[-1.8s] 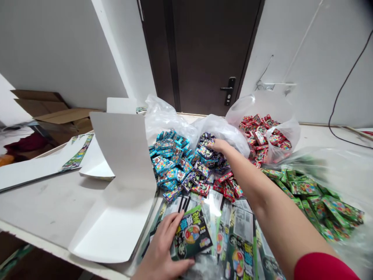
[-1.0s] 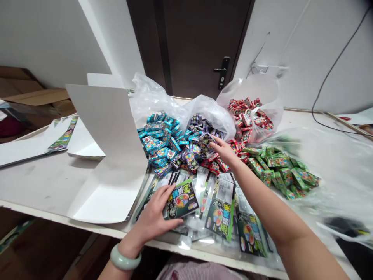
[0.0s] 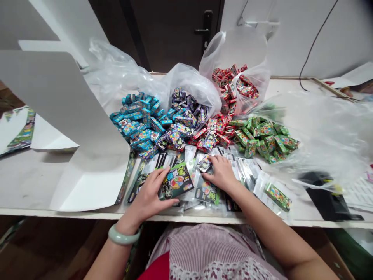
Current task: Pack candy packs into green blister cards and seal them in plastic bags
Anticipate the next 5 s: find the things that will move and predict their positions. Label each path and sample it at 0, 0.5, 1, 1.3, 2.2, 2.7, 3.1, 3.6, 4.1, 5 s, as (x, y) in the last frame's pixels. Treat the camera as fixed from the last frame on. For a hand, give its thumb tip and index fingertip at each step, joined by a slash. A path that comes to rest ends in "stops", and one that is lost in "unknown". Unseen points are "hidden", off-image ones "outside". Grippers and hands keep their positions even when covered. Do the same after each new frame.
green and black candy card package: (176, 181) (182, 187) (171, 186) (166, 186) (160, 183) (175, 183) (182, 183) (182, 185) (185, 181) (208, 216)
purple candy pack: (204, 164) (203, 185) hidden hidden hidden hidden hidden hidden hidden hidden
blue candy pack: hidden hidden hidden (152, 124) (197, 158) (207, 171) (203, 179) (203, 180) (199, 174) (201, 187)
left hand: (175, 196)/(171, 167) (180, 204)/(177, 170) (177, 206)/(166, 171) (169, 208)/(154, 171) (164, 197)/(152, 169) (173, 200)/(168, 169) (179, 203)/(175, 169) (180, 204)/(178, 170) (189, 203)/(177, 171) (203, 210)/(197, 183)
right hand: (205, 174)/(209, 157) (213, 190)/(192, 176) (189, 182)/(179, 168) (154, 132)/(156, 126) (203, 159)/(197, 156) (209, 183)/(205, 162) (210, 190)/(197, 172) (209, 189)/(191, 169) (199, 183)/(197, 166) (209, 196)/(201, 190)

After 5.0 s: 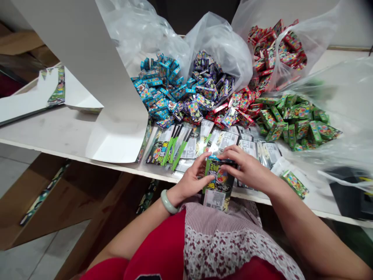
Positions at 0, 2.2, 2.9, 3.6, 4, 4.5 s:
green and black candy card package: (219, 184) hidden (180, 189) (172, 198) (177, 193) (186, 186)
blue candy pack: (214, 158) hidden (177, 170) (169, 178) (178, 176) (185, 159)
left hand: (214, 178)/(211, 154) (154, 182)/(148, 167) (177, 184)/(179, 170) (140, 177)/(136, 165) (156, 178)/(153, 164) (176, 181)/(165, 156)

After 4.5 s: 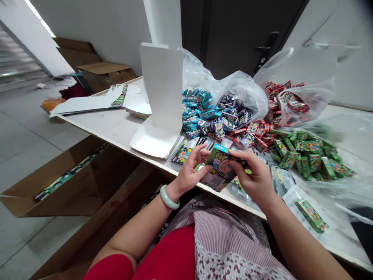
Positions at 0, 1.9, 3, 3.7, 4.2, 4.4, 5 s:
green and black candy card package: (219, 169) (244, 176) (253, 175) (246, 184) (236, 179) (234, 176) (235, 179)
blue candy pack: (221, 149) (247, 150) (267, 148) hidden hidden hidden hidden
left hand: (210, 166)/(206, 146) (237, 175)/(239, 168) (230, 194)/(228, 189) (244, 175)/(236, 168) (228, 164)/(223, 160) (224, 162)/(221, 157) (224, 161)/(221, 156)

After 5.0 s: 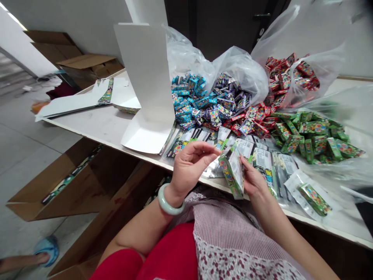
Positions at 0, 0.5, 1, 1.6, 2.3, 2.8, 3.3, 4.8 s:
green and black candy card package: (232, 173) (243, 169) (241, 165) (236, 166) (241, 172) (238, 173) (228, 163) (231, 176)
left hand: (216, 156)/(213, 151) (229, 144)/(228, 140) (241, 155)/(235, 141) (242, 152)/(232, 134) (236, 150)/(234, 148) (232, 146)/(234, 148) (224, 136)/(225, 139) (226, 161)/(225, 137)
right hand: (238, 158)/(238, 155) (233, 163)/(230, 163) (217, 173)/(219, 171) (215, 176)/(214, 176) (217, 177)/(217, 176) (217, 178)/(218, 176) (216, 174)/(215, 176) (245, 161)/(246, 142)

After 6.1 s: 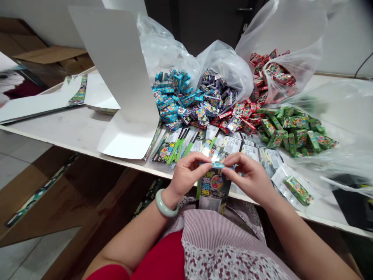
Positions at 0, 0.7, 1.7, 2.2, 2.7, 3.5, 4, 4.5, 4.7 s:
blue candy pack: (217, 166) (212, 169) (215, 161) (215, 160) (216, 160) (216, 158) (215, 157) (217, 158) (218, 157)
left hand: (211, 165)/(211, 163) (209, 169)/(207, 169) (212, 171)/(213, 164) (212, 170)/(213, 164) (213, 170)/(215, 161) (213, 169)/(214, 162) (213, 168)/(213, 166) (214, 169)/(218, 161) (215, 168)/(219, 160)
right hand: (223, 169)/(225, 168) (218, 171)/(219, 173) (221, 159)/(218, 160) (222, 159)/(218, 160) (221, 159)/(218, 160) (221, 157)/(218, 158) stops

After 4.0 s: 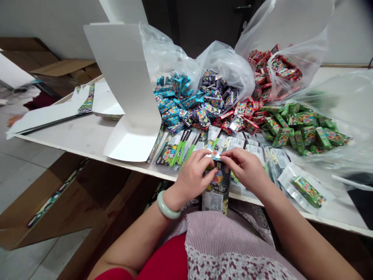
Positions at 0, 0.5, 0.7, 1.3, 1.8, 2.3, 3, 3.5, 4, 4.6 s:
green and black candy card package: (216, 187) (216, 188) (217, 188) (216, 188) (220, 191) (219, 193) (218, 192) (218, 191) (219, 194) (231, 187)
blue candy pack: (216, 159) (219, 159) (220, 159) (218, 160) (224, 165) (224, 166) (218, 165) (216, 165) (216, 168) (230, 164)
left hand: (215, 170)/(215, 168) (216, 170)/(220, 163) (217, 170)/(220, 162) (218, 170)/(217, 164) (225, 173)/(221, 169) (223, 172)/(221, 170) (210, 163)/(210, 162) (212, 163)/(213, 167) (212, 174)/(211, 161) (215, 166)/(216, 161)
right hand: (222, 158)/(220, 160) (223, 156)/(221, 159) (223, 156)/(221, 159) (222, 158)/(221, 159) (223, 161)/(227, 162) (227, 170)/(225, 170) (228, 174)/(226, 172) (229, 174)/(220, 167) (232, 177)/(225, 174) (244, 174)/(240, 168)

